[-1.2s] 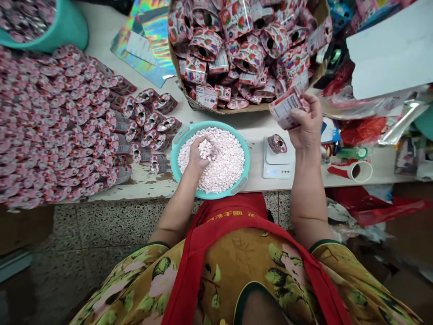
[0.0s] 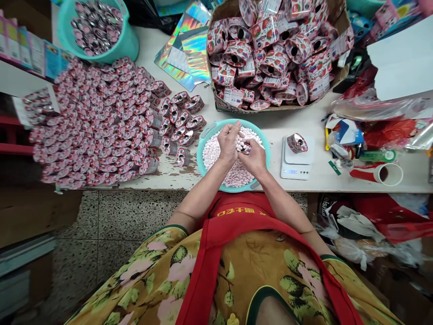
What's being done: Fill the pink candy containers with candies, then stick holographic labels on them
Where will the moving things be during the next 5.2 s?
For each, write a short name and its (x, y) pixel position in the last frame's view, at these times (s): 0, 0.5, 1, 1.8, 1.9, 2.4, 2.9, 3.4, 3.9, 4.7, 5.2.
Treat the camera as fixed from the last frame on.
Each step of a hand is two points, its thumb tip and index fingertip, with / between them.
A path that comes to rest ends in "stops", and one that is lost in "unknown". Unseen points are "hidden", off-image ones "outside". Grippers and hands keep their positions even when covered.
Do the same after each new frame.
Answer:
pink candy container: (296, 143) (296, 143) (296, 143) (296, 143) (296, 143) (299, 145) (292, 153) (251, 156) (253, 166) (294, 174) (328, 183)
pink candy container: (246, 148) (248, 147) (251, 149) (309, 153) (333, 150) (315, 145) stops
left hand: (238, 117)/(236, 132) (241, 114)/(241, 129) (250, 111)/(247, 128) (274, 125)/(269, 134) (295, 137)/(291, 139) (295, 146)/(296, 144) (293, 137)/(286, 143) (242, 128)/(248, 143) (241, 130)/(238, 140) (270, 134)/(265, 135) (322, 142)/(320, 144)
right hand: (238, 153)/(240, 143) (239, 152)/(242, 142) (244, 152)/(245, 141) (301, 154)/(308, 144) (321, 150)/(331, 144) (309, 145)/(316, 141) (289, 159)/(293, 153) (249, 158)/(253, 154) (251, 176)/(254, 162) (290, 181)/(292, 171) (322, 184)/(327, 180)

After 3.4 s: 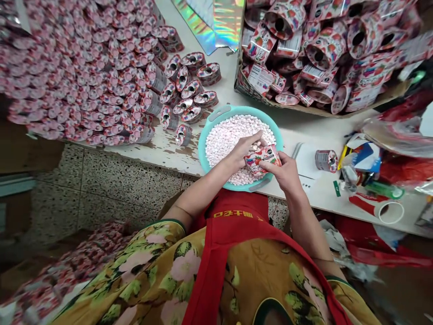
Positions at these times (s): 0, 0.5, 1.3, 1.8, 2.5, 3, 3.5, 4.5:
pink candy container: (262, 159) (262, 172) (302, 191) (330, 206) (334, 183) (313, 159) (313, 159) (322, 165)
pink candy container: (327, 161) (327, 161) (327, 161) (327, 163) (311, 134) (176, 151) hidden hidden
left hand: (263, 123)/(263, 143) (261, 125)/(252, 137) (292, 139)/(285, 138) (341, 162)/(338, 163) (311, 140)/(305, 139) (177, 151)/(170, 152) (219, 122)/(220, 130) (334, 158)/(324, 157)
right hand: (260, 163)/(265, 157) (257, 184)/(264, 167) (296, 198)/(301, 187) (325, 206)/(330, 202) (326, 182)/(336, 182) (321, 172)/(337, 172) (333, 191)/(332, 191) (328, 196)/(326, 194)

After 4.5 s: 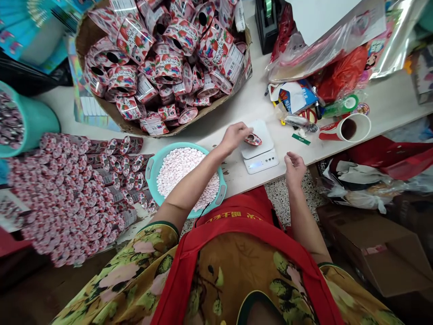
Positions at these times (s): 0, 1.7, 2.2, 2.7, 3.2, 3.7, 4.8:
pink candy container: (252, 139) (202, 131) (133, 211) stops
pink candy container: hidden hidden hidden hidden (203, 153) (225, 151) (175, 183)
left hand: (252, 128)/(245, 134) (197, 143)/(198, 140) (132, 215)/(135, 216) (172, 180)/(171, 174) (181, 162)/(181, 163) (151, 165)/(163, 167) (126, 172)/(144, 173)
right hand: (286, 156)/(288, 154) (256, 107)/(261, 94) (219, 66)/(238, 21) unknown

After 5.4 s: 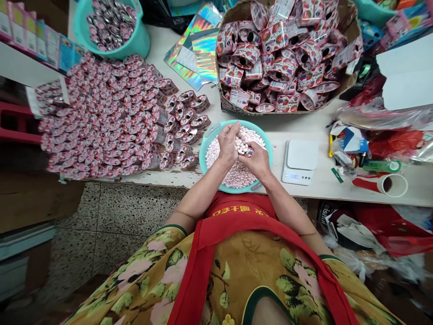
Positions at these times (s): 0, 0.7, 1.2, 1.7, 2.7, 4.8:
pink candy container: (246, 150) (253, 149) (257, 150) (267, 150) (308, 151) (308, 151)
pink candy container: hidden hidden hidden hidden (289, 96) (257, 153)
left hand: (241, 118)/(238, 132) (249, 114)/(246, 127) (261, 115)/(253, 129) (242, 117)/(240, 125) unknown
right hand: (239, 155)/(241, 146) (244, 153)/(246, 144) (248, 154)/(250, 145) (258, 157)/(261, 145) (294, 89)/(297, 97) (245, 158)/(251, 146)

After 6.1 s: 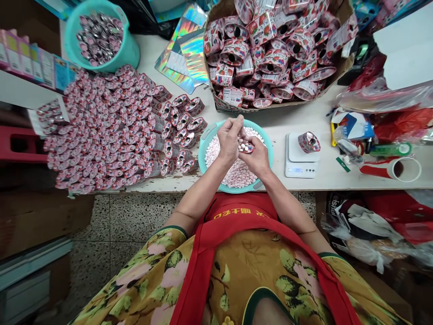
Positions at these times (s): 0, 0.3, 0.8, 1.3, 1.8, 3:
pink candy container: (246, 146) (249, 147) (256, 160) (259, 153) (250, 152) (343, 181)
left hand: (240, 111)/(238, 125) (245, 113)/(245, 125) (251, 140)/(247, 141) (230, 122)/(230, 134) (236, 116)/(242, 129) (314, 147)/(312, 143)
right hand: (237, 151)/(241, 143) (238, 151)/(242, 144) (249, 165)/(254, 154) (251, 157)/(257, 147) (242, 156)/(244, 147) (337, 178)/(344, 178)

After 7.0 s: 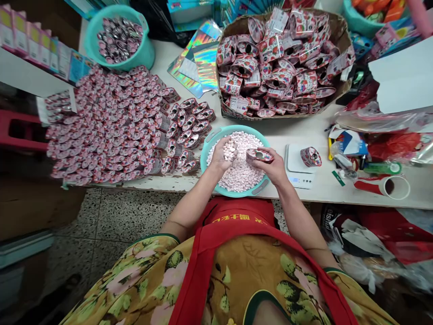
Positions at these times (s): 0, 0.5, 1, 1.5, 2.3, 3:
pink candy container: (260, 156) (245, 156) (250, 153) (255, 153) (259, 158) (296, 186)
right hand: (252, 161)/(256, 150) (238, 160)/(240, 150) (243, 157)/(245, 147) (247, 157)/(249, 148) (250, 160)/(253, 151) (292, 194)/(289, 181)

